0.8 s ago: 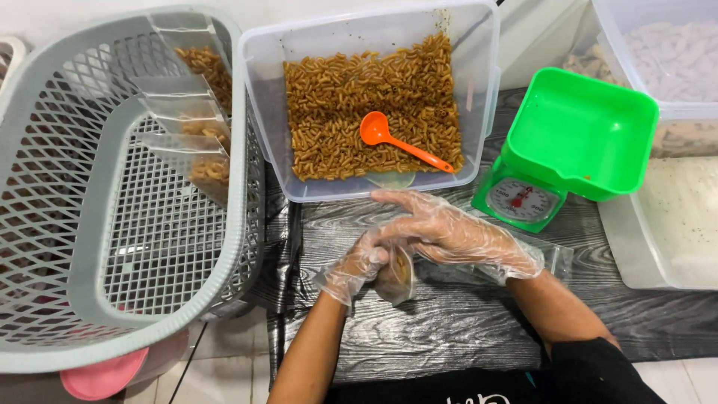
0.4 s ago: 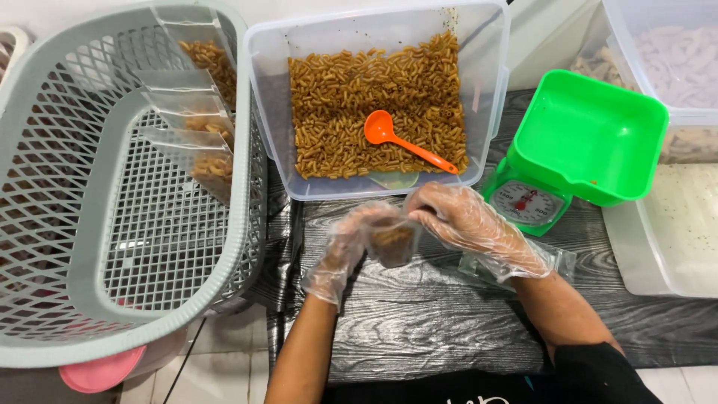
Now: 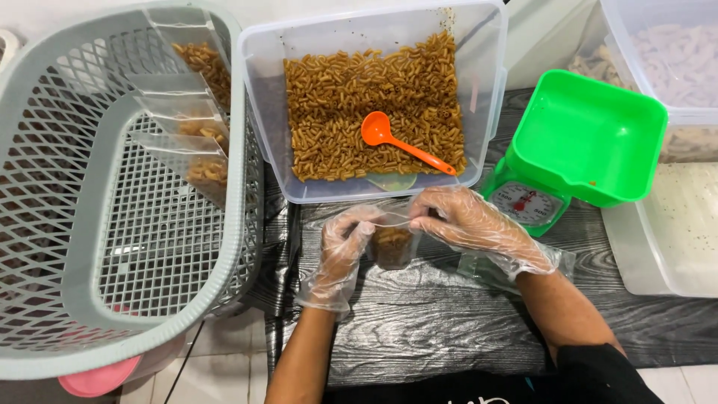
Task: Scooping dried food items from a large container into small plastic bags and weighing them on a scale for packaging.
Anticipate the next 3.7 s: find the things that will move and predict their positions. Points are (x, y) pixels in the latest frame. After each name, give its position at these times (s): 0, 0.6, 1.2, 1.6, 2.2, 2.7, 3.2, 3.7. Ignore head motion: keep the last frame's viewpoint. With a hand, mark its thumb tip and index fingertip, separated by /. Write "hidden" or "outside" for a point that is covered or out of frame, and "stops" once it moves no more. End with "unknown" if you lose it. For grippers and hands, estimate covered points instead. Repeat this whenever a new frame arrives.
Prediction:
small clear plastic bag of dried snacks: (393, 241) (392, 244) (390, 249) (390, 254) (329, 162) (128, 193) (185, 207) (196, 187)
left hand: (375, 222)/(382, 215) (375, 224)/(383, 222) (382, 230)/(383, 228) (385, 231)/(387, 234) (340, 224)/(245, 168) (156, 229)/(139, 218) (189, 228)/(175, 214) (399, 280)/(419, 244)
right hand: (411, 222)/(413, 217) (409, 225)/(414, 225) (403, 231)/(406, 228) (402, 238)/(408, 233) (359, 132)/(376, 139) (134, 137)/(143, 155) (204, 170)/(205, 161) (500, 248)/(497, 226)

